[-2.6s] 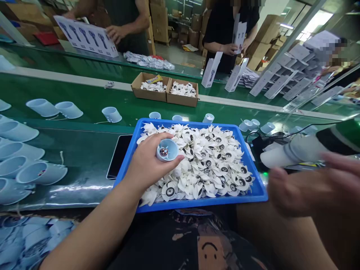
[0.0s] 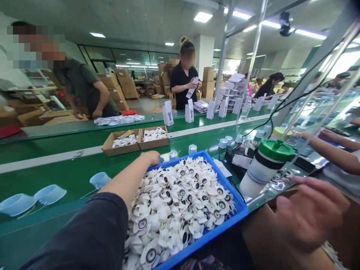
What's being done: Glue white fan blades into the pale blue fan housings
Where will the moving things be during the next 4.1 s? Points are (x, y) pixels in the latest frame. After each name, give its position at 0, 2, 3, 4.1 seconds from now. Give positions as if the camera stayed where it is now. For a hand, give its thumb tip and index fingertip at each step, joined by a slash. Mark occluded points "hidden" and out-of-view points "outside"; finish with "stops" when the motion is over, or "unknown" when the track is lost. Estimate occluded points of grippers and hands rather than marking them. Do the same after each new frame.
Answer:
pale blue fan housing: hidden (151, 208) (158, 205) (178, 211)
white fan blade: hidden hidden (186, 192) (180, 210)
right hand: (271, 195)/(293, 184) (221, 178)/(220, 165) (189, 195)/(184, 191) (200, 218)/(194, 215)

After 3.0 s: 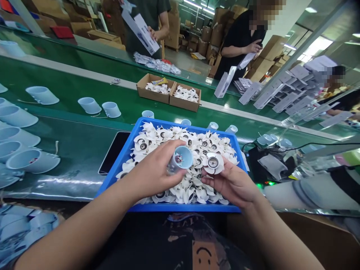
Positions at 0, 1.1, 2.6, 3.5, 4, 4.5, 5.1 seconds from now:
white glue bottle with green lid: (322, 191) (322, 191) (353, 162) (317, 143) (321, 167) (325, 159) (324, 170)
pale blue fan housing: (181, 159) (199, 176) (184, 123) stops
pale blue fan housing: hidden hidden (171, 165) (220, 206) (173, 171) (168, 169) (168, 170)
white fan blade: (213, 163) (204, 176) hidden hidden hidden hidden hidden
left hand: (183, 170)/(185, 145) (202, 193)/(209, 163) (176, 178)/(182, 154) (236, 232)/(230, 195) (186, 183)/(183, 158) (180, 176)/(178, 159) (179, 178)/(178, 161)
right hand: (218, 168)/(208, 160) (225, 193)/(217, 188) (346, 165)/(293, 152) (326, 160)/(283, 133) (337, 169)/(300, 159) (308, 165)/(310, 157) (298, 180)/outside

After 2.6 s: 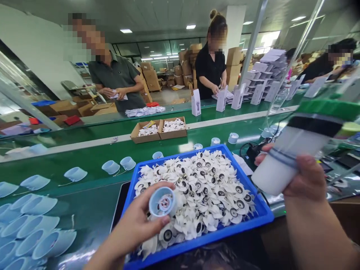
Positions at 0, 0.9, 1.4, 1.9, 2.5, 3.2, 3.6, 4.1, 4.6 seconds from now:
white glue bottle with green lid: (295, 146) (229, 158) (281, 157) (291, 144) (295, 155) (297, 158) stops
pale blue fan housing: (163, 203) (216, 230) (171, 207) (166, 206) (168, 207) (171, 211) stops
left hand: (170, 215)/(172, 188) (235, 255)/(223, 214) (184, 215)/(178, 190) (178, 209)/(174, 193) (180, 212)/(175, 193) (183, 217)/(178, 196) (183, 218)/(178, 196) stops
right hand: (294, 150)/(261, 150) (228, 172)/(222, 149) (286, 157)/(271, 152) (280, 155)/(287, 144) (283, 172)/(334, 154) (245, 214)/(232, 206) (245, 213)/(231, 208) (242, 210)/(235, 212) (243, 209)/(236, 213)

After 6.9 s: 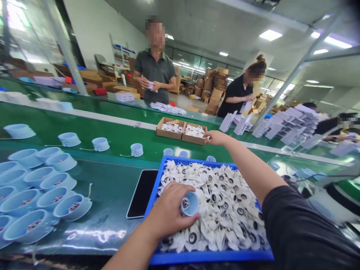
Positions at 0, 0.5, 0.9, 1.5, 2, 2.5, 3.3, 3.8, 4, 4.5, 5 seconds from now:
pale blue fan housing: (189, 204) (187, 202) (186, 202) (178, 191) (228, 225) (233, 224) (216, 218) (217, 225) (218, 227) (216, 225) (216, 224)
white fan blade: hidden hidden hidden hidden (266, 199) (254, 212) (245, 123) hidden hidden hidden hidden
left hand: (196, 216)/(194, 193) (195, 211)/(192, 192) (197, 213)/(191, 192) (192, 193)/(180, 176) (234, 243)/(230, 205) (243, 249)/(236, 208) (222, 236)/(221, 205) (223, 245)/(223, 211) (223, 243)/(225, 213) (221, 238)/(222, 210) (220, 236)/(222, 210)
right hand: (203, 142)/(203, 138) (229, 176)/(229, 171) (236, 191)/(233, 188) (238, 193)/(232, 188) (271, 202)/(261, 194) (265, 216)/(251, 207) (243, 129)/(243, 120) (218, 143)/(217, 140) (233, 170)/(228, 166) (242, 203)/(237, 199) (241, 205)/(232, 205)

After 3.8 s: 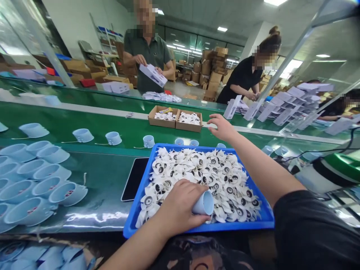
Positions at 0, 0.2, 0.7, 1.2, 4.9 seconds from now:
left hand: (208, 219)/(209, 191) (208, 218)/(210, 193) (206, 214)/(208, 190) (205, 212)/(208, 190) (101, 134)/(93, 133)
right hand: (209, 128)/(208, 125) (224, 154)/(219, 150) (231, 184)/(227, 181) (231, 185)/(223, 186) unknown

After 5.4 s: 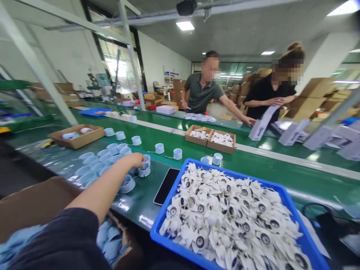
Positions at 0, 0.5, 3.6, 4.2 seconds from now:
pale blue fan housing: (217, 159) (217, 159) hidden (249, 223)
white fan blade: hidden hidden (179, 191) (191, 205)
left hand: (149, 161)/(145, 161) (181, 218)/(192, 206) (176, 199)/(181, 185) (188, 221)/(191, 195)

